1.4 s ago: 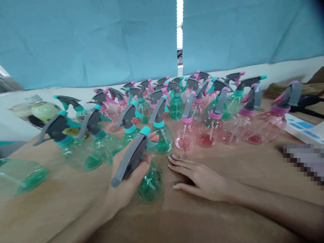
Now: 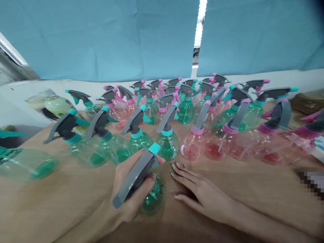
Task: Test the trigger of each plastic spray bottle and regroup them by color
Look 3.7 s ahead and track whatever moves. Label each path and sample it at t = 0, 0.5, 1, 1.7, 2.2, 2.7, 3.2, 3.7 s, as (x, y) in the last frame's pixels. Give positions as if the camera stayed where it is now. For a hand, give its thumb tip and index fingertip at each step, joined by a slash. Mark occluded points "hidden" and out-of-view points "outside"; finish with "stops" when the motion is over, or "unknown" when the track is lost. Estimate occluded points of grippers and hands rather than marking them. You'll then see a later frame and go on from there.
green spray bottle with grey and teal trigger head: (146, 183) (147, 176) stops
left hand: (154, 174)/(161, 166) (155, 169)/(162, 151) (156, 166)/(162, 146) (159, 166)/(163, 150) (157, 170)/(166, 156) (155, 170)/(161, 161) (160, 167)/(165, 153) (160, 166)/(162, 149)

